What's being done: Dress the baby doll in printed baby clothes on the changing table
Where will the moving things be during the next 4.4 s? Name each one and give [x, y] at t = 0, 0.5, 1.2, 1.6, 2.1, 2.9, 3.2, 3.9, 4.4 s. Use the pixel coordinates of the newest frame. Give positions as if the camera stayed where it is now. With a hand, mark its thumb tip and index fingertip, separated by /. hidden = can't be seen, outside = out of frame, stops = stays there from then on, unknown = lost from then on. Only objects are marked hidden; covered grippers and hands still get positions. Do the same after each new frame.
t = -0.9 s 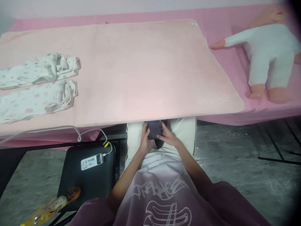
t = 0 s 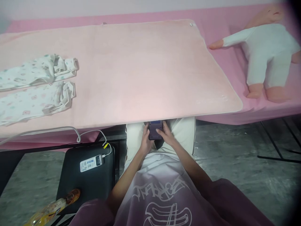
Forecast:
right hand: [156, 129]/[156, 121] [159, 127]/[156, 120] [155, 135]/[156, 120] [155, 133]/[155, 120] [156, 132]/[155, 120] [156, 135]/[155, 120] [155, 133]/[154, 120] [158, 127]/[155, 120] [156, 135]/[155, 121]

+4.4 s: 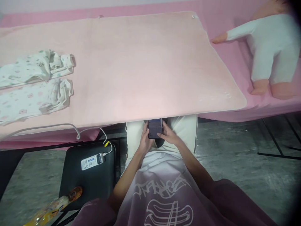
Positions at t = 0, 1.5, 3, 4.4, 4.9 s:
left hand: [149, 128]/[149, 120] [152, 129]/[150, 120] [153, 130]/[150, 120] [150, 127]/[149, 121] [156, 133]/[149, 121]
right hand: [157, 134]/[155, 119] [158, 133]/[155, 119] [157, 131]/[156, 119] [157, 129]/[155, 119] [159, 126]/[156, 117]

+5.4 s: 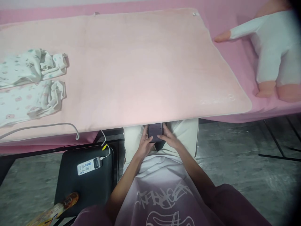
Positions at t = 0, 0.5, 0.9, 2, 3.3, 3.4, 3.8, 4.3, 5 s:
left hand: [153, 135]/[147, 123] [153, 135]/[147, 123] [153, 135]/[147, 123] [153, 136]/[148, 123] [152, 134]/[147, 122] [153, 134]/[147, 123] [153, 134]/[148, 123] [148, 131]/[149, 123] [147, 130]/[148, 123]

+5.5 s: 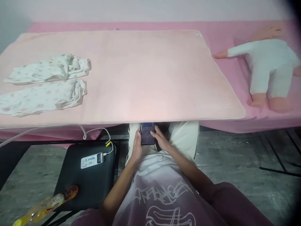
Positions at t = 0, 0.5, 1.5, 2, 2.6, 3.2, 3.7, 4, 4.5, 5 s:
dark smartphone: [148, 133] [138, 133] [138, 136] [140, 147] [138, 148] stops
white baby shirt with pink print: [60, 94] [60, 94] [60, 94] [60, 94] [60, 94] [60, 94] [60, 94] [60, 96] [51, 94] [111, 43]
left hand: [138, 132]/[143, 126] [131, 137]/[130, 126] [130, 139]/[128, 127] [127, 139]/[131, 129] [126, 141]/[138, 135] [114, 141]/[119, 134] [32, 106]/[27, 102] [32, 104]/[20, 101] [5, 84]/[7, 88] unknown
right hand: [151, 131]/[148, 123] [143, 130]/[145, 121] [137, 152]/[145, 126] [142, 163]/[143, 135] [144, 157]/[142, 147] [153, 148]/[150, 145] [158, 144]/[154, 144] [156, 145]/[152, 145] [155, 142]/[150, 143] [140, 45]/[144, 1]

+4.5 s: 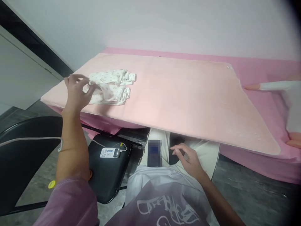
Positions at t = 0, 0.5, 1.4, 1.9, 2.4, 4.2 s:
white baby shirt with pink print: [108, 93] [179, 71] [186, 99] [183, 97] [184, 98] [190, 87]
left hand: [97, 84]/[92, 86] outside/[147, 3] [191, 94]/[181, 92] unknown
right hand: [177, 150]/[172, 150] [213, 85]/[210, 60] [197, 92]/[194, 91] [178, 92]/[183, 88] [224, 72]/[217, 74] [162, 156]/[160, 153]

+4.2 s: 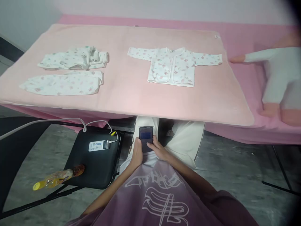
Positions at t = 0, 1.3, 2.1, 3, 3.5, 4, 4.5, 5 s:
dark smartphone: [146, 139] [163, 130] stops
left hand: [141, 135]/[147, 135] [161, 129]/[160, 121] [158, 126]/[162, 121] [164, 131]/[161, 120] [159, 127]/[162, 121] [162, 127]/[160, 120] [163, 131]/[160, 121] [161, 132]/[161, 121]
right hand: [148, 142]/[147, 140] [164, 127]/[166, 120] [162, 134]/[168, 119] [165, 131]/[168, 118] stops

